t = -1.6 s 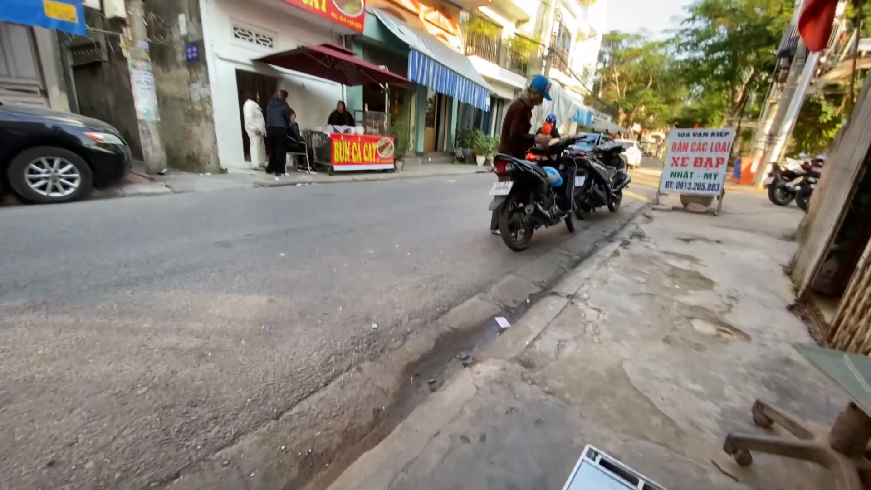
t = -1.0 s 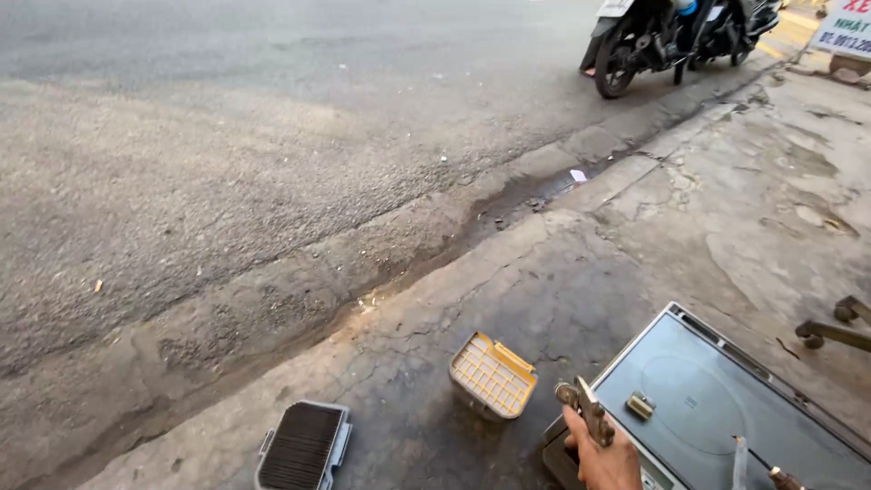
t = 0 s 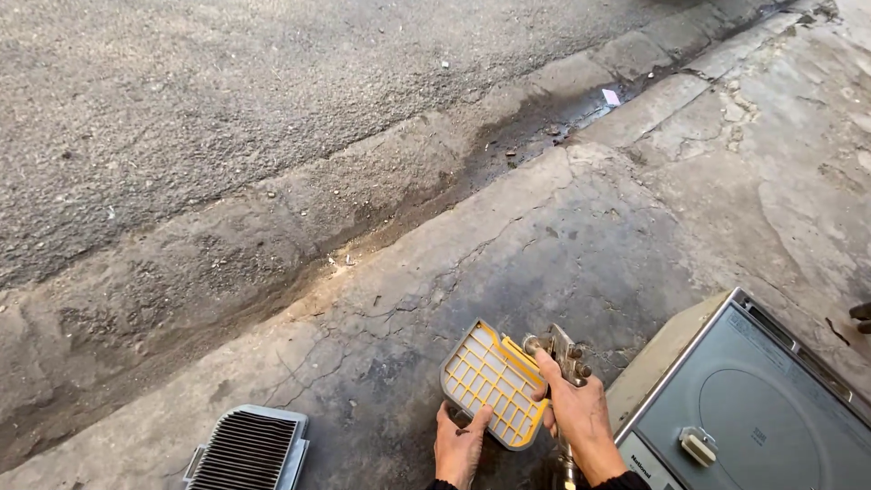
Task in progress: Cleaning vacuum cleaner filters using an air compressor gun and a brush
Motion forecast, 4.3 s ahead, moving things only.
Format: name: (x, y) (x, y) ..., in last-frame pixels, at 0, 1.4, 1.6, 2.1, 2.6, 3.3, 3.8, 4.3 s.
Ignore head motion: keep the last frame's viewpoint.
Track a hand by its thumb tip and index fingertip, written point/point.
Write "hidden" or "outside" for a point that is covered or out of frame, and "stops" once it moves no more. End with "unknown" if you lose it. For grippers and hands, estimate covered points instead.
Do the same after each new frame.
metal air compressor gun: (563, 358) outside stops
dust container with yellow mesh filter: (495, 387) (366, 470) (368, 468) (359, 470) (369, 468) (384, 458) (378, 469) (370, 474)
small yellow brush: hidden outside outside outside (438, 454) (443, 478) (440, 456) (427, 442)
left hand: (488, 399)/(440, 406) outside/(348, 482) outside/(343, 484) outside outside outside outside outside
right hand: (538, 351)/(578, 385) outside outside outside (451, 449)/(448, 449) (448, 472)/(442, 478) (451, 449)/(451, 446) (439, 439)/(436, 431)

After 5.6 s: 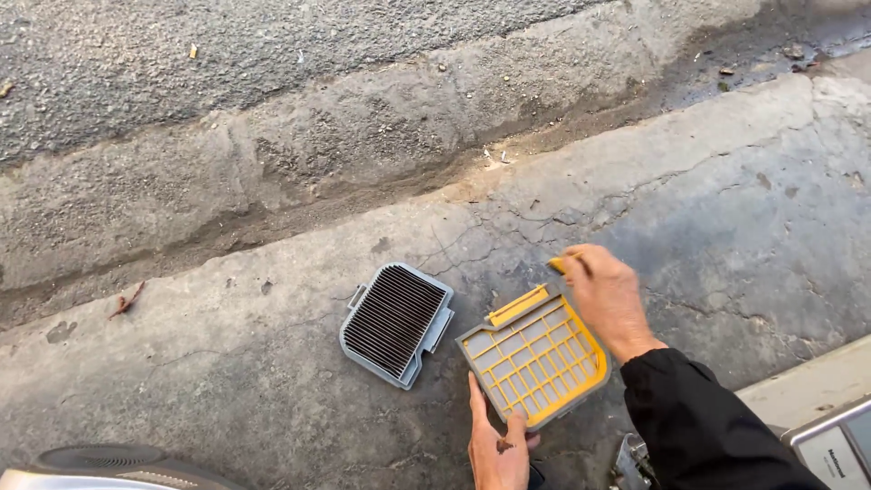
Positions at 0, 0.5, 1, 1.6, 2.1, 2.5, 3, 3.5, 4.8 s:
small yellow brush: (558, 264) (584, 274) (475, 310) (489, 386) (500, 382) (509, 401) (572, 385) (569, 405) hidden
left hand: (516, 408)/(463, 374) (514, 400)/(462, 370) (508, 401)/(471, 367) (506, 401)/(476, 371) (505, 402)/(473, 368) (474, 385)/(476, 364) (487, 379)/(469, 356) (504, 385)/(477, 354) (517, 407)/(475, 361)
right hand: (565, 262)/(563, 260) (595, 268)/(590, 267) (490, 315)/(481, 311) (497, 386)/(496, 389) (512, 365)/(518, 391) (516, 388)/(518, 402) (586, 378)/(579, 377) (587, 410)/(578, 400) (595, 373)/(598, 380)

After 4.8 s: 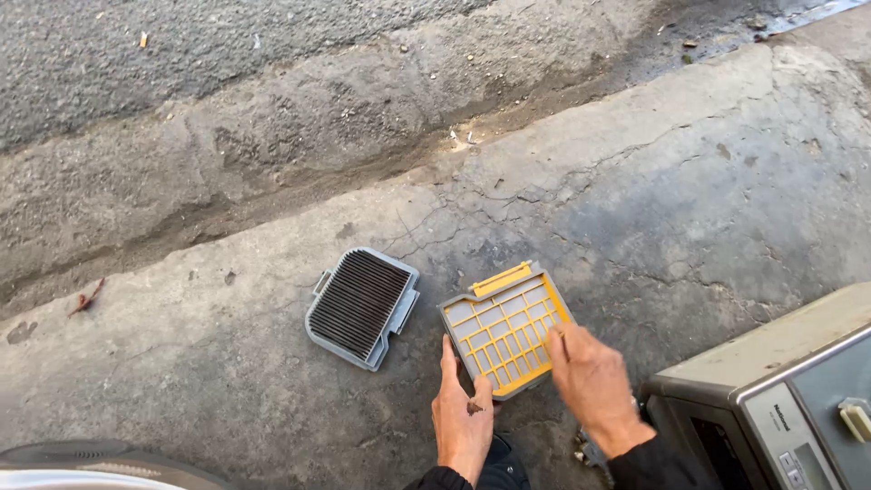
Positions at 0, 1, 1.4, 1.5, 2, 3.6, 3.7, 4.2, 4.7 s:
dust container with yellow mesh filter: (509, 331) (502, 326) (505, 316) (505, 306) (503, 322) (440, 336) (439, 337) (468, 327) (504, 263)
small yellow brush: hidden (497, 356) (615, 396) (624, 402) (615, 387) (474, 308) (456, 327) (566, 397) hidden
left hand: (479, 379)/(439, 338) (461, 372)/(435, 331) (518, 382)/(529, 373) (532, 363)/(531, 361) (480, 323)/(481, 311) (397, 359)/(386, 337) (397, 360)/(387, 337) (426, 342)/(425, 332) (460, 282)/(457, 273)
right hand: (556, 342)/(558, 348) (500, 353)/(497, 349) (644, 391)/(626, 389) (655, 400)/(637, 395) (650, 384)/(627, 382) (487, 324)/(473, 321) (472, 343)/(454, 341) (579, 391)/(569, 397) (588, 489)/(594, 481)

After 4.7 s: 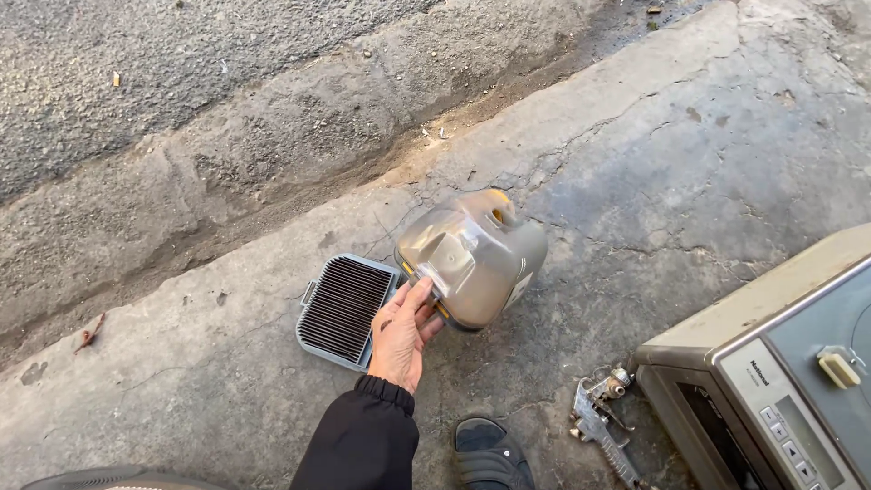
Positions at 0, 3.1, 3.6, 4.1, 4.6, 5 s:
metal air compressor gun: (596, 415) hidden (614, 361) (588, 377) (554, 378) (536, 384)
dust container with yellow mesh filter: (471, 260) (500, 308) (494, 284) (452, 241) (476, 264) (501, 273)
left hand: (427, 283)/(428, 274) (469, 320)/(470, 308) (481, 343)/(479, 303) (469, 224)/(425, 243) (442, 278)/(454, 292) (472, 298)/(512, 310)

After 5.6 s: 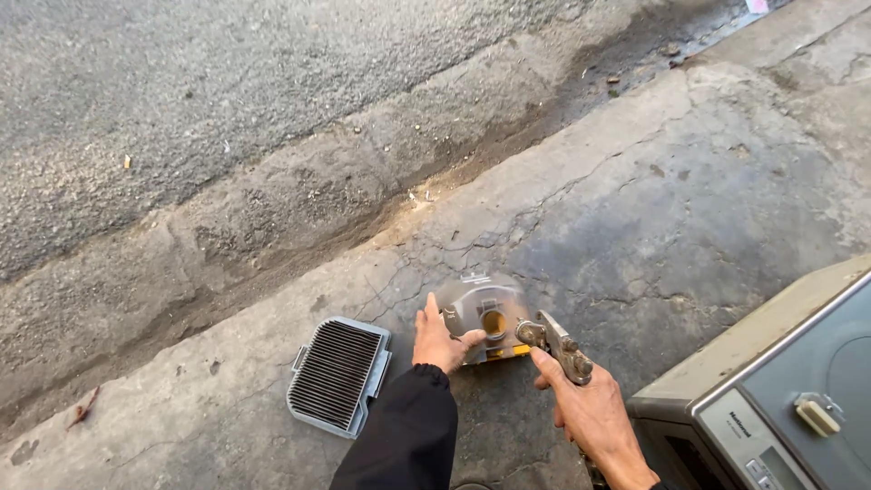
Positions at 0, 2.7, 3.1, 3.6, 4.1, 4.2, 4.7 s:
metal air compressor gun: (558, 348) outside (591, 434) (611, 399) (605, 419) (611, 433) (598, 475)
dust container with yellow mesh filter: (483, 320) (482, 318) (482, 318) (486, 328) (493, 357) (496, 368) (496, 378)
left hand: (484, 332)/(426, 295) (372, 434)/(344, 412) (457, 374)/(437, 348) (503, 367)/(494, 367) (521, 429)/(509, 425) (516, 428)/(501, 444) (503, 436)/(500, 411)
right hand: (536, 351)/(536, 393) outside (566, 442)/(566, 429) (585, 400)/(572, 426) (578, 422)/(570, 457) (584, 434)/(574, 467) (573, 481)/outside

